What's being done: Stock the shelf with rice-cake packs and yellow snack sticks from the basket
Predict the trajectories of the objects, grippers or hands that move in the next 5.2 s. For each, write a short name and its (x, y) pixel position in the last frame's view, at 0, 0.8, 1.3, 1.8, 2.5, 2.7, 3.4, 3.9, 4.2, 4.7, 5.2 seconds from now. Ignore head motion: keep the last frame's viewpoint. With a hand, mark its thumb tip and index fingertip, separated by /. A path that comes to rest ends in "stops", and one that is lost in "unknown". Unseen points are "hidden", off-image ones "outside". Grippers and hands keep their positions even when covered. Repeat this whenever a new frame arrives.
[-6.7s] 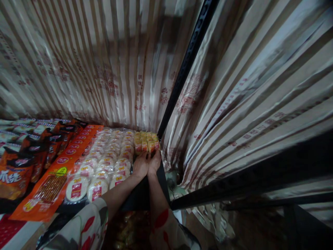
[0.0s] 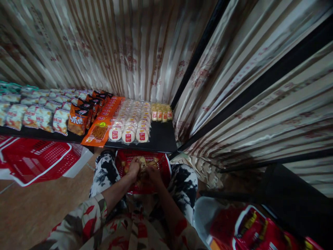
small yellow snack pack: (143, 165) (148, 168) (152, 164) (153, 159) (159, 150) (159, 147) (163, 137) (166, 130) (170, 124) (171, 118) (171, 115)
left hand: (141, 163)/(142, 160) (147, 171)/(149, 167) (146, 170)/(150, 169) (147, 158)/(150, 155) (155, 146)/(154, 142) (157, 142)/(157, 138) (161, 134)/(162, 131) (164, 128)/(164, 123) (165, 127)/(167, 122) (168, 123)/(169, 118) (168, 122)/(171, 117)

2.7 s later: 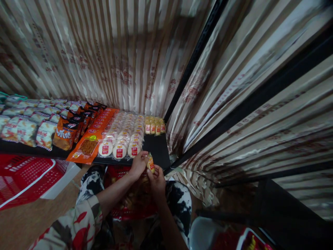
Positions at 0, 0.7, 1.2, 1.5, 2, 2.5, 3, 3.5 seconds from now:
small yellow snack pack: (150, 164) (155, 152) (159, 144) (162, 139) (164, 132) (164, 128) stops
left hand: (148, 158)/(149, 154) (153, 149)/(155, 146) (156, 143)/(157, 137) (157, 141)/(160, 136) (161, 137)/(162, 132) (161, 136)/(164, 131) (160, 136)/(161, 132) (159, 137)/(161, 132)
right hand: (149, 170)/(152, 167) (154, 158)/(156, 152) (159, 151)/(160, 146) (161, 143)/(164, 140) (162, 138)/(164, 135) (162, 136)/(165, 132) stops

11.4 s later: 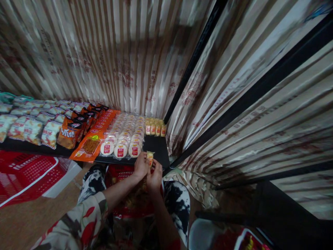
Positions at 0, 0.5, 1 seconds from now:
small yellow snack pack: (150, 159) (151, 153) (153, 148)
left hand: (147, 159)/(148, 156) (149, 154)/(149, 151) (151, 150)/(152, 147)
right hand: (150, 167)/(152, 160) (151, 158)/(153, 154) (153, 152)/(153, 150)

